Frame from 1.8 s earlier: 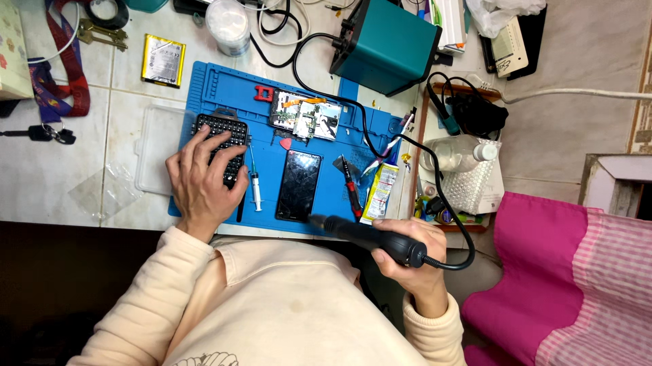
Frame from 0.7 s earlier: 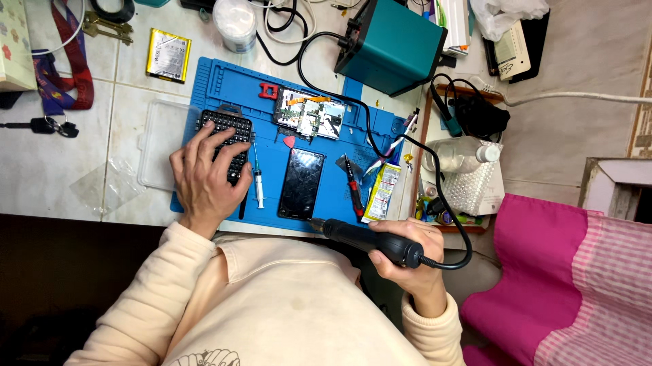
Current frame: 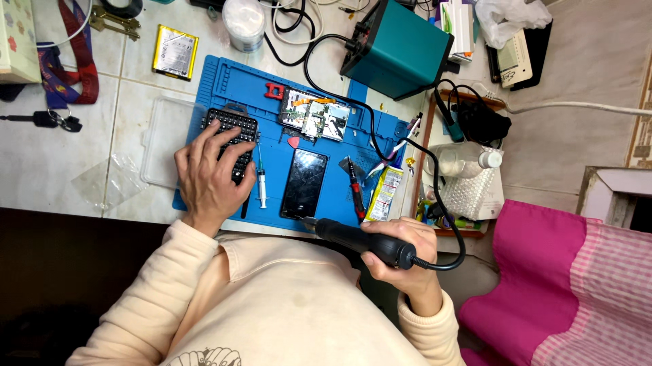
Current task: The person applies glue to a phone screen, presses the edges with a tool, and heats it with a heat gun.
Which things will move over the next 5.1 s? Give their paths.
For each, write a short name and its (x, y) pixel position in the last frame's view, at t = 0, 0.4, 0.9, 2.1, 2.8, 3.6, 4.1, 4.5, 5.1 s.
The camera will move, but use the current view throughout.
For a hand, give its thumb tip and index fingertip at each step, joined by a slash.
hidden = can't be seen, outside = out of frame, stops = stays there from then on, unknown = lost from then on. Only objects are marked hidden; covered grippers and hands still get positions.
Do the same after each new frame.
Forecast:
black corded heat gun: (365, 241) (352, 240) (348, 237) (352, 223) (356, 212) (354, 212) (353, 204) (344, 219) (350, 207)
right hand: (358, 252)/(360, 226) (348, 250)/(347, 223) (343, 249)/(344, 220) (349, 234)/(350, 207) (350, 223)/(355, 194) (347, 222)/(352, 194) (348, 216)/(354, 190) (342, 230)/(342, 205) (345, 223)/(349, 195)

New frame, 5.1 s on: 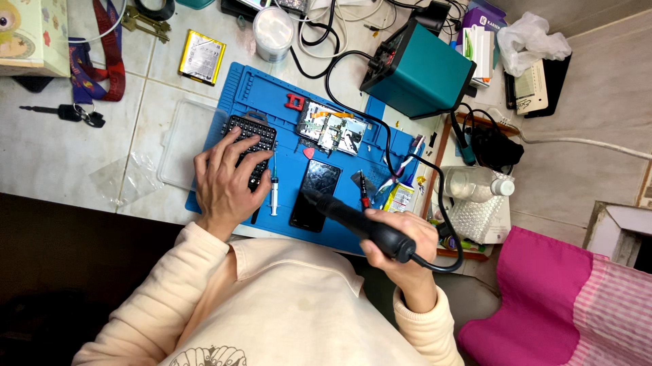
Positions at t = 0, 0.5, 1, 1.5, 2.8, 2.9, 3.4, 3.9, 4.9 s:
black corded heat gun: (365, 226) (372, 220) (376, 211) (379, 209) (384, 214) (380, 213) (375, 208) (376, 206) (375, 200)
pink plastic opening pick: (309, 154) (309, 154) (309, 154) (309, 154) hidden hidden (292, 152) stops
left hand: (267, 169)/(270, 154) (267, 168)/(269, 154) (267, 168)/(269, 154) (273, 165)/(275, 150) (281, 168)/(291, 157) (281, 169)/(288, 158) (292, 162)/(280, 164) (293, 181)/(278, 164) (296, 170)/(282, 156)
right hand: (360, 241)/(365, 213) (368, 230)/(376, 205) (371, 219)/(382, 197) (377, 217)/(386, 195) (379, 223)/(387, 198) (374, 223)/(383, 197) (370, 216)/(379, 193) (371, 214)/(382, 191) (372, 207)/(382, 186)

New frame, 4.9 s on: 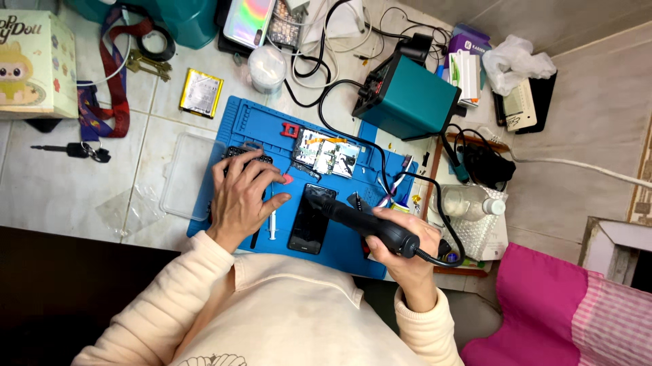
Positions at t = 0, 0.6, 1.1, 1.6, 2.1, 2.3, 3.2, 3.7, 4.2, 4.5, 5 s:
black corded heat gun: (369, 225) (372, 217) (374, 214) (380, 216) (386, 219) (388, 219) (397, 224) (396, 226) stops
right hand: (367, 232)/(376, 211) (369, 222)/(379, 203) (372, 220)/(383, 201) (379, 222)/(390, 203) (386, 224)/(397, 205) (388, 224)/(399, 206) (399, 230)/(410, 213) (397, 231)/(408, 214) (396, 234)/(407, 217) stops

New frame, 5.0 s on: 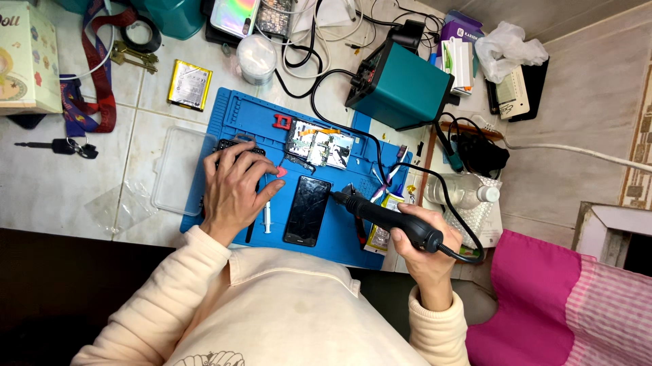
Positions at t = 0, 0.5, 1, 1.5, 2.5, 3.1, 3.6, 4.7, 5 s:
black corded heat gun: (392, 220) (391, 222) (390, 225) (389, 230) (388, 240) (386, 254) (385, 267) (372, 273) (365, 273)
right hand: (392, 225)/(403, 208) (391, 228)/(401, 210) (389, 231)/(398, 213) (388, 235)/(398, 217) (388, 245)/(395, 227) (385, 262)/(392, 242) (383, 274)/(388, 252) (369, 283)/(371, 258) (361, 282)/(364, 255)

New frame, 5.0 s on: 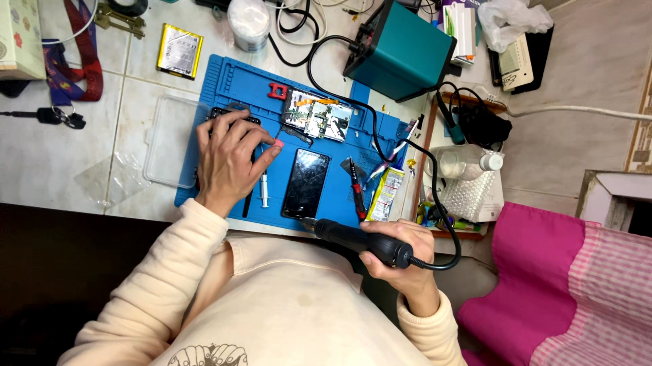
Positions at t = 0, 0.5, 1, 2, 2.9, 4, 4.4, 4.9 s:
black corded heat gun: (362, 241) (349, 235) (342, 232) (344, 229) (350, 213) (355, 199) (360, 187) (363, 178)
right hand: (358, 250)/(360, 224) (345, 246)/(346, 219) (338, 243)/(338, 216) (341, 239)/(344, 212) (346, 225)/(350, 199) (350, 209)/(358, 183) (354, 197)/(363, 174) (359, 186)/(371, 164)

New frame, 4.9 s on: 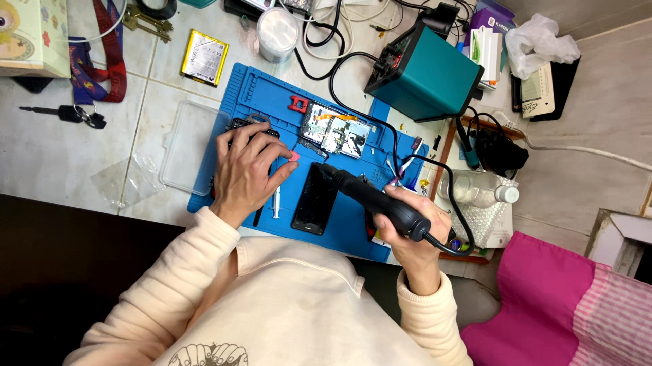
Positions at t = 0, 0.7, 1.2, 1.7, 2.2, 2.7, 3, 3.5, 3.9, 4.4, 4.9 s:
black corded heat gun: (380, 203) (396, 210) (406, 215) (406, 220) (407, 219) (407, 220) (406, 223) (404, 228) (403, 231) (401, 235) (399, 242)
right hand: (376, 211)/(389, 190) (394, 215)/(408, 197) (408, 220)/(421, 202) (406, 225)/(421, 206) (407, 223)/(421, 205) (406, 225)/(418, 207) (405, 228)/(417, 209) (404, 232)/(414, 213) (402, 237)/(412, 217) (399, 243)/(409, 223) (396, 252)/(405, 229)

